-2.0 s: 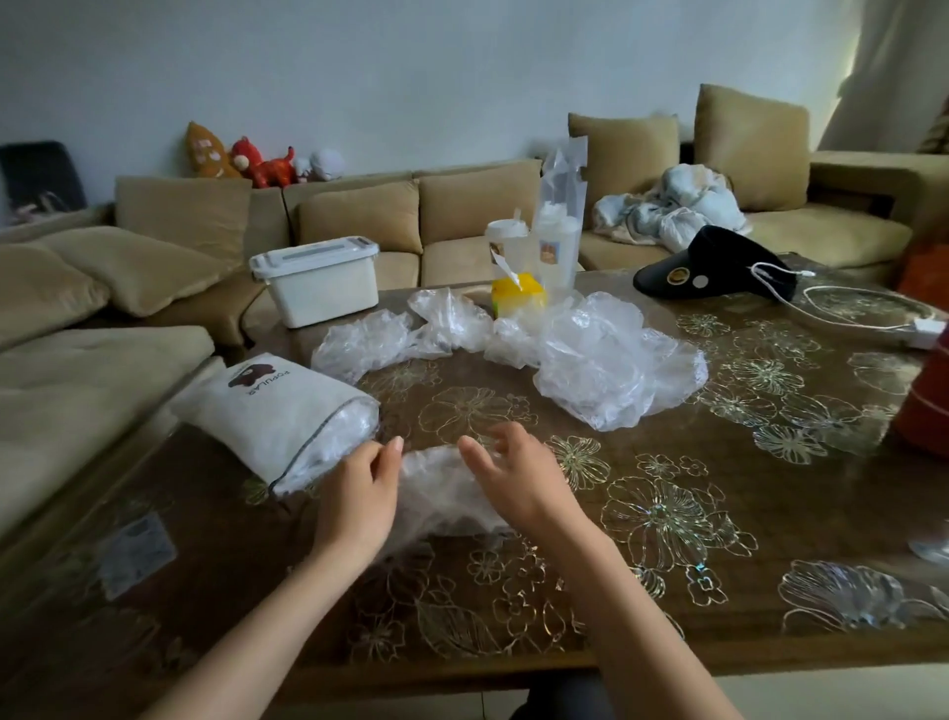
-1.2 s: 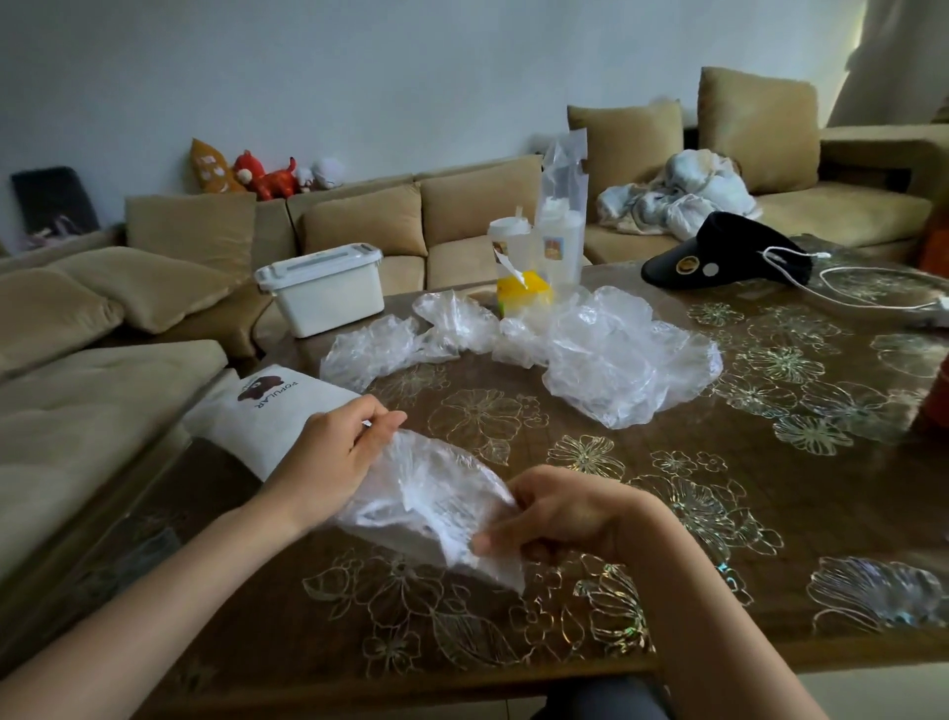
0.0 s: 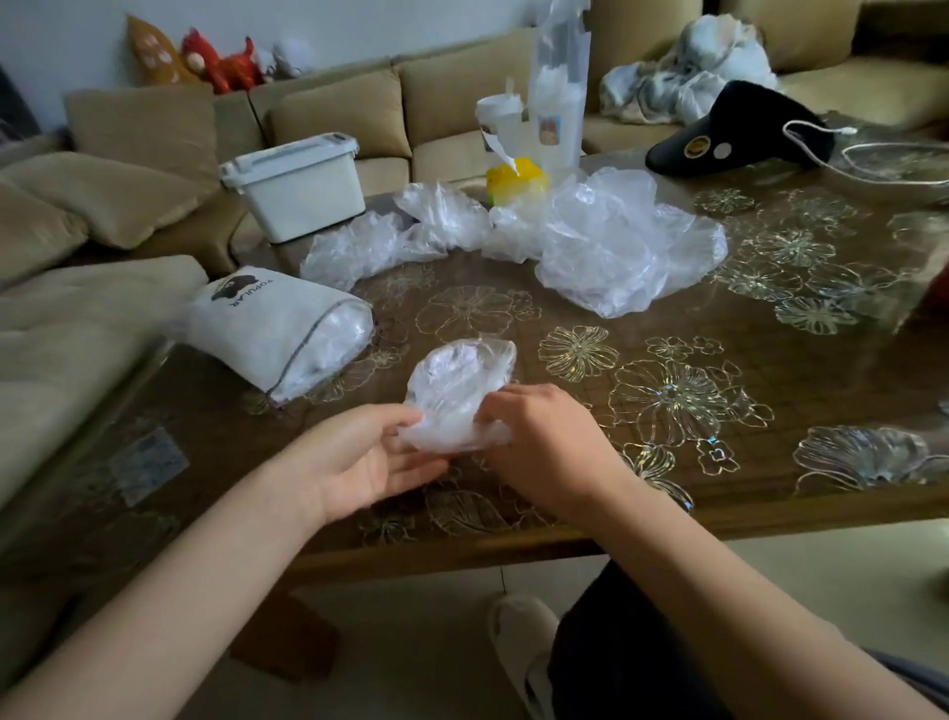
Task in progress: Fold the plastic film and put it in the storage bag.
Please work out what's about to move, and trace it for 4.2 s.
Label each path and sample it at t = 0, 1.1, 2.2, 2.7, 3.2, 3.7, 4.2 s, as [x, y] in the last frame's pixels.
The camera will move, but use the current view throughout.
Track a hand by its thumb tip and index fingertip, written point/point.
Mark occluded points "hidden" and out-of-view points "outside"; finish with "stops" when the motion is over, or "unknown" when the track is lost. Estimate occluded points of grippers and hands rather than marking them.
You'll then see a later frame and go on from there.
clear plastic film cover: [457, 392] [474, 401] [461, 406] [477, 369] [497, 358] [455, 402] [319, 376]
left hand: [430, 417]/[441, 415] [439, 421]/[457, 449] [446, 399]/[450, 410] [460, 334]/[448, 334] [496, 299]/[495, 297] [476, 368]/[495, 373] [318, 334]/[343, 333]
right hand: [486, 428]/[471, 418] [458, 395]/[506, 440] [482, 380]/[471, 361] [504, 337]/[510, 317] [479, 402]/[491, 401] [425, 394]/[431, 407] [299, 351]/[304, 375]

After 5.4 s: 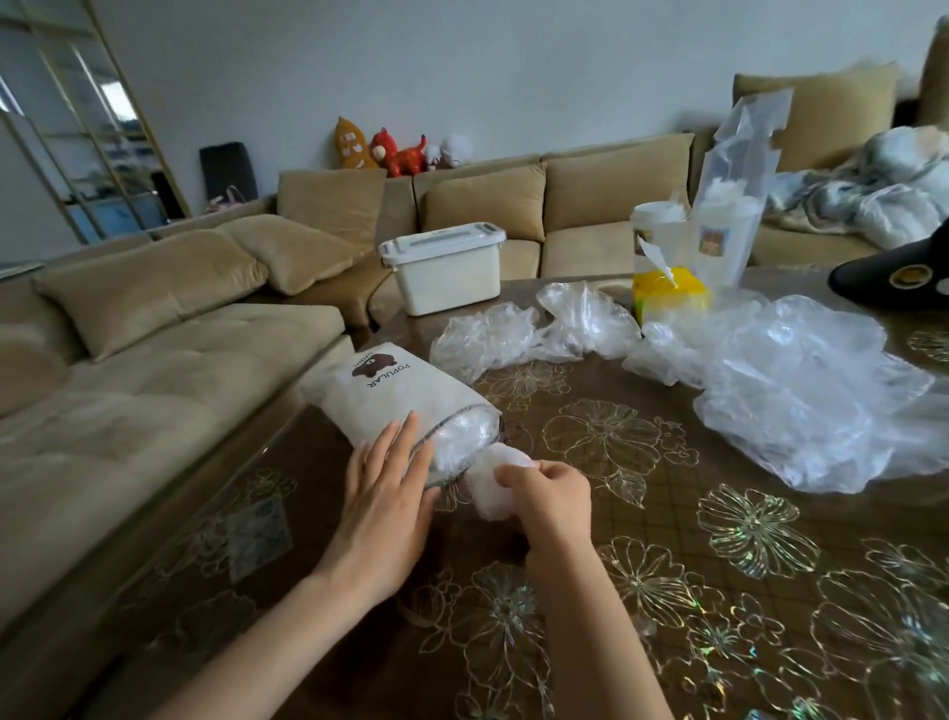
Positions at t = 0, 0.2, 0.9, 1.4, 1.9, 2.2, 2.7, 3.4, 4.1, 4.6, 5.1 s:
clear plastic film cover: [494, 480] [451, 480] hidden hidden hidden hidden hidden hidden hidden hidden hidden
clear plastic film cover: hidden hidden hidden hidden [786, 361] [786, 361] [853, 283] [657, 527] [653, 448] [663, 579] [653, 566]
white drawstring storage bag with bear print: [403, 404] [402, 401] [396, 437] [386, 441] [394, 423] stops
left hand: [431, 490]/[423, 460] [423, 465]/[424, 428] [408, 524]/[427, 460] [432, 554]/[428, 491] [586, 508]/[578, 488] [573, 506]/[560, 482] [570, 487]/[551, 466] [551, 487]/[534, 483] [495, 454]/[512, 463] [618, 520]/[605, 480] [579, 538]/[606, 481]
right hand: [496, 475]/[505, 474] [457, 464]/[470, 467] [435, 446]/[378, 442] [451, 481]/[437, 487] [811, 438]/[850, 395] [809, 404]/[808, 367] [907, 299]/[894, 270] [722, 499]/[733, 505] [659, 517]/[627, 508] [732, 489]/[685, 459] [714, 546]/[748, 519]

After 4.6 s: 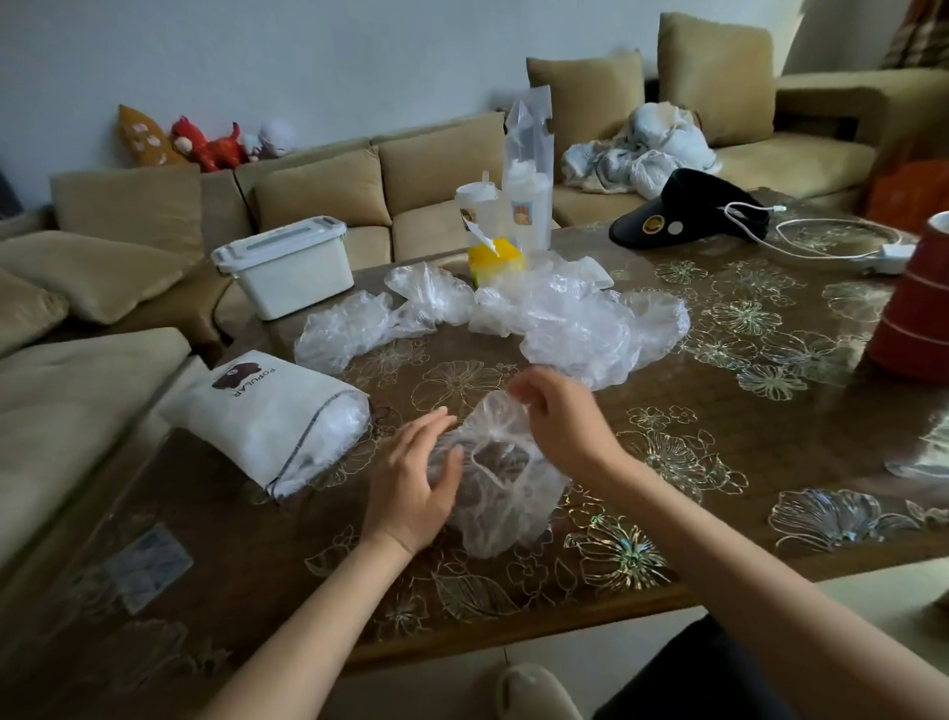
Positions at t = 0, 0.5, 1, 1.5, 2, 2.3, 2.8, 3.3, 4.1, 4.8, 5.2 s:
clear plastic film cover: [501, 475] [499, 471] [494, 477] [530, 469] [518, 489] [518, 508] [512, 523] [518, 480] [514, 471] [501, 488] [522, 514]
left hand: [462, 443]/[455, 419] [442, 467]/[459, 420] [419, 440]/[427, 440] [408, 421]/[437, 445] [445, 451]/[440, 469] [428, 449]/[437, 428] [514, 612]/[502, 492] [482, 525]/[489, 514] [462, 440]/[453, 480] [446, 435]/[442, 449] [490, 447]/[479, 407]
right hand: [537, 401]/[507, 388] [535, 444]/[559, 420] [534, 463]/[541, 459] [578, 458]/[562, 446] [565, 417]/[581, 428] [591, 424]/[570, 398] [521, 598]/[511, 463] [568, 512]/[555, 493] [570, 428]/[593, 431] [556, 480]/[573, 453] [539, 499]/[539, 462]

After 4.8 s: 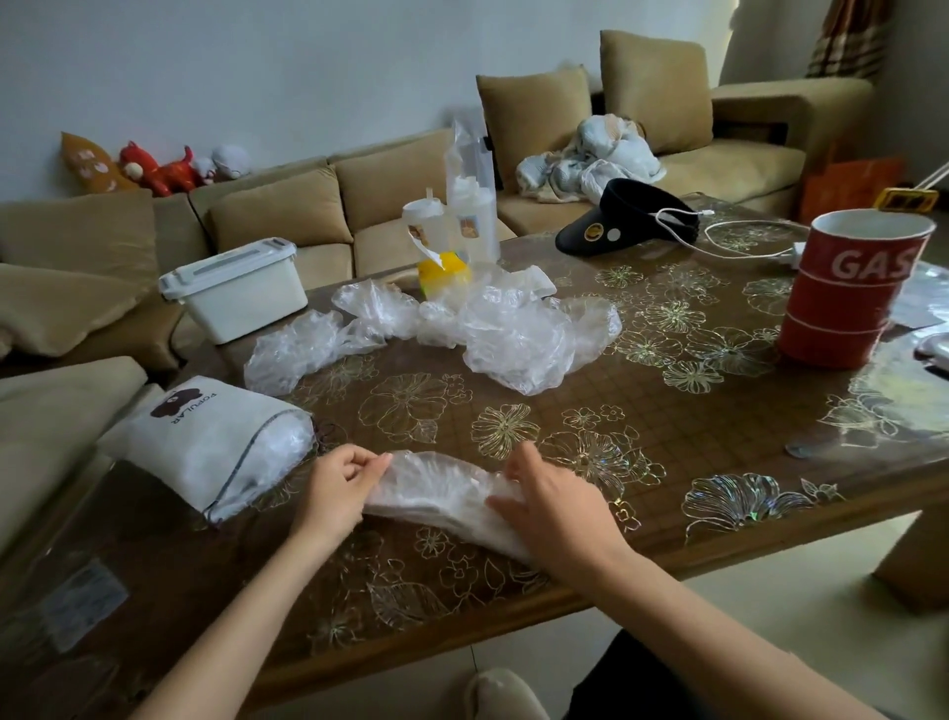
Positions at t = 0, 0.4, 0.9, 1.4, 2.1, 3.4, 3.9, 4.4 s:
clear plastic film cover: [442, 497] [460, 520] [439, 524] [444, 509] [475, 505] [475, 524] [475, 503] [465, 498]
left hand: [388, 452]/[385, 465] [424, 459]/[415, 422] [423, 478]/[419, 452] [364, 463]/[360, 462] [465, 456]/[466, 450] [461, 470]/[459, 461] [459, 453]/[462, 445] [431, 450]/[460, 462]
right hand: [488, 483]/[505, 456] [471, 504]/[472, 468] [453, 603]/[458, 495] [492, 485]/[490, 454] [465, 449]/[471, 457] [489, 492]/[489, 482] [489, 460]/[484, 472] [497, 472]/[466, 470]

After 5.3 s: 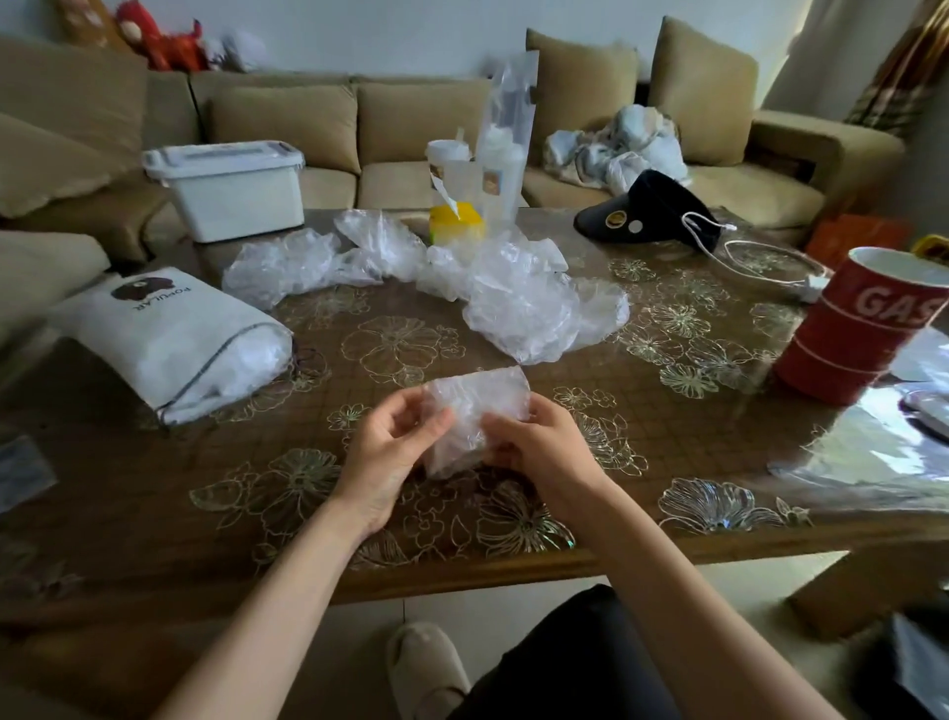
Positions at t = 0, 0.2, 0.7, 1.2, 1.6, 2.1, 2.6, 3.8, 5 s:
clear plastic film cover: [472, 416] [476, 419] [473, 424] [448, 422] [306, 435] [286, 391] [244, 384] hidden hidden
clear plastic film cover: [522, 312] [522, 312] [522, 312] [522, 312] [522, 312] [522, 312] [522, 312] [522, 312] [493, 292]
white drawstring storage bag with bear print: [178, 341] [178, 341] [178, 341] [178, 341] [178, 341] [178, 341] [175, 326] [157, 335] [169, 338]
left hand: [453, 418]/[444, 395] [456, 420]/[450, 399] [451, 408]/[456, 398] [417, 399]/[405, 377] [282, 410]/[271, 383] [227, 401]/[237, 359] [204, 360]/[203, 316] [227, 380]/[225, 369] [411, 369]/[405, 372]
right hand: [479, 429]/[477, 409] [483, 429]/[475, 411] [492, 435]/[472, 438] [436, 393]/[435, 382] [306, 422]/[315, 417] [298, 380]/[300, 376] [261, 373]/[268, 367] [277, 340]/[258, 343] [479, 230]/[476, 225]

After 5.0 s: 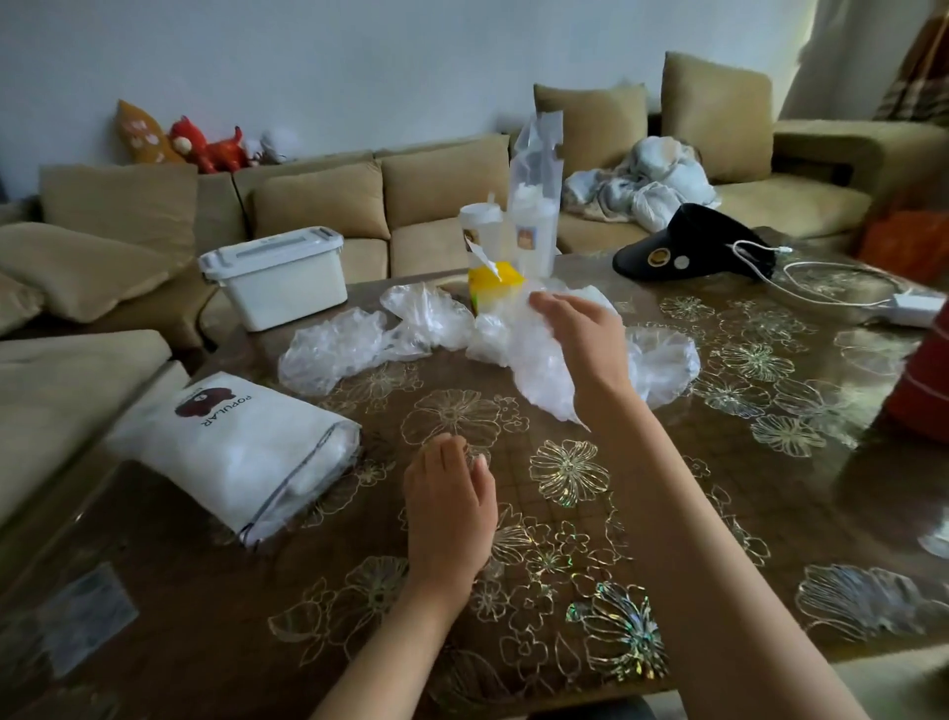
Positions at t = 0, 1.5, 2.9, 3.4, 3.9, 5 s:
clear plastic film cover: [552, 356] [474, 536] [470, 511] [469, 486] [469, 497] [463, 508]
left hand: [478, 454]/[471, 454] [456, 477]/[453, 472] [397, 461]/[393, 488] [458, 515]/[434, 458] [466, 577]/[449, 534] [406, 515]/[404, 544]
right hand: [537, 301]/[531, 294] [519, 467]/[511, 446] [542, 445]/[546, 449] [493, 507]/[501, 446] [537, 474]/[509, 452] [501, 495]/[546, 525]

